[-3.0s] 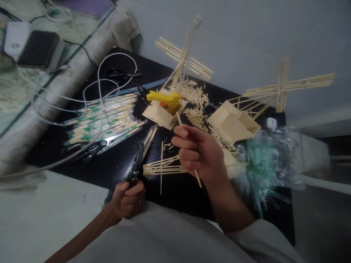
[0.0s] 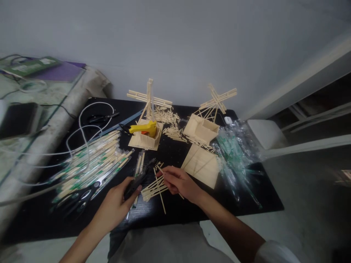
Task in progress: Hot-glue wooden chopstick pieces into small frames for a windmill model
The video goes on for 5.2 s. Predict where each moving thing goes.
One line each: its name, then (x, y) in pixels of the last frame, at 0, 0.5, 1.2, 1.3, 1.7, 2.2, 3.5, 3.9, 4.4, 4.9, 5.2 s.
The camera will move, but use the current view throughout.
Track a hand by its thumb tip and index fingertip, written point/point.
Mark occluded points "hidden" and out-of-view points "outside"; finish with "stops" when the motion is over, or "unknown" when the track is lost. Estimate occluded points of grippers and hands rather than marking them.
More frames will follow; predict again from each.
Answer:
black hand cutters: (140, 178) (147, 182) (148, 183) (150, 185) (150, 187) (148, 187) (149, 187) (147, 187) (147, 186) stops
bare wooden chopstick: (171, 182) (170, 184) (170, 185) (169, 185) (171, 193) (170, 194) stops
left hand: (142, 186)/(139, 187) (145, 190)/(145, 187) (150, 188)/(145, 195) (151, 190)/(146, 195) (151, 192)/(143, 199) (147, 191)/(145, 193) (147, 190)/(140, 197) (146, 190)/(140, 195) (147, 188)/(143, 192) (147, 188)/(137, 197) (146, 187)/(134, 198)
right hand: (160, 173)/(157, 178) (160, 174)/(159, 183) (163, 184)/(163, 165) (164, 185)/(160, 168) (163, 190)/(155, 177) (162, 192)/(153, 176) stops

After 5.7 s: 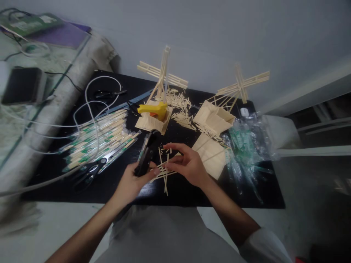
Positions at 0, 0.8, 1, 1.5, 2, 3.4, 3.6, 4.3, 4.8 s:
black hand cutters: (147, 153) (152, 158) (153, 159) (153, 159) (152, 158) (142, 141) (140, 140) (141, 144) (139, 141)
bare wooden chopstick: (166, 173) (160, 176) (159, 178) (158, 180) (156, 181) (155, 149) stops
left hand: (160, 169)/(154, 173) (166, 175)/(154, 181) (165, 176)/(153, 182) (164, 177)/(152, 181) (165, 177)/(152, 180) (161, 163)/(149, 161) (161, 163)/(148, 159) (161, 168)/(148, 163) (160, 166)/(148, 161)
right hand: (164, 167)/(166, 148) (164, 160)/(166, 158) (163, 161)/(167, 155) (163, 162)/(163, 158) (163, 165)/(157, 161) (155, 172)/(157, 170) (154, 181)/(154, 171) (156, 180)/(155, 179) (153, 183)/(154, 177)

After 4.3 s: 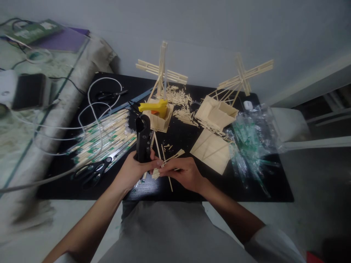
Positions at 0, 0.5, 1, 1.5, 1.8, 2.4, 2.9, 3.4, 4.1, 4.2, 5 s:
black hand cutters: (143, 141) (141, 139) (141, 139) (142, 140) (143, 141) (137, 147) (152, 156) (154, 156) (151, 156) (148, 155) (148, 166)
bare wooden chopstick: (157, 147) (156, 146) (156, 146) (156, 145) (156, 146) (170, 133) (167, 139) (166, 139) (164, 140) (162, 141) (162, 150)
left hand: (164, 164)/(152, 160) (163, 162)/(152, 158) (163, 161)/(152, 158) (163, 159)/(152, 157) (164, 160)/(152, 158) (141, 155)/(135, 150) (153, 161)/(150, 154) (152, 162)/(146, 163) (148, 161)/(138, 162) (149, 160)/(137, 161) (148, 167)/(136, 173)
right hand: (160, 175)/(159, 175) (157, 179)/(158, 173) (159, 174)/(160, 173) (160, 164)/(159, 174) (160, 164)/(161, 175) (174, 151)/(174, 162) (172, 153)/(171, 161) (172, 155)/(172, 163) (169, 155)/(170, 163) (171, 154)/(169, 161) (167, 154)/(170, 160)

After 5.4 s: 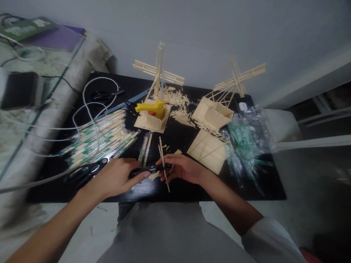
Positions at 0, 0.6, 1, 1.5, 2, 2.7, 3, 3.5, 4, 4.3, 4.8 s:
black hand cutters: (147, 170) (146, 171) (144, 167) (136, 155) (143, 139) (148, 139) (150, 140) (148, 139) (147, 139) (145, 139) (141, 157)
bare wooden chopstick: (162, 154) (161, 155) (164, 151) (164, 148) (152, 164) (154, 164) (156, 163) (156, 161) (157, 161) (157, 159) (163, 150)
left hand: (148, 170)/(136, 176) (150, 172)/(135, 178) (146, 173)/(131, 171) (132, 162)/(128, 161) (153, 152)/(139, 164) (158, 153)/(143, 164) (160, 152)/(148, 163) (159, 152)/(152, 162) (160, 151)/(152, 163) (155, 149)/(151, 161) (138, 163)/(133, 156)
right hand: (162, 159)/(157, 164) (158, 158)/(163, 167) (158, 154)/(163, 163) (160, 150)/(163, 161) (152, 176)/(152, 176) (154, 176)/(154, 172) (154, 175)/(159, 171) (154, 176)/(157, 172) (154, 175)/(156, 170) (155, 174)/(159, 166) (160, 159)/(169, 149)

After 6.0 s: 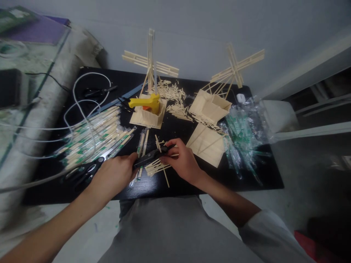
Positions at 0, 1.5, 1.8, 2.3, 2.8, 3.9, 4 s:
black hand cutters: (145, 159) (142, 164) (138, 158) (143, 143) (137, 133) (145, 139) (145, 140)
bare wooden chopstick: (159, 146) (160, 155) (163, 150) (156, 155) (151, 155) (155, 159) (155, 159)
left hand: (134, 165)/(131, 165) (147, 163)/(127, 171) (144, 160)/(124, 164) (150, 149)/(144, 154) (151, 147)/(147, 150) (159, 155)/(154, 152) (158, 155)/(154, 152)
right hand: (157, 157)/(166, 148) (156, 152)/(155, 159) (158, 146)/(159, 155) (151, 156)/(153, 164) (156, 167)/(156, 161) (151, 167)/(155, 167) (151, 168)/(155, 166)

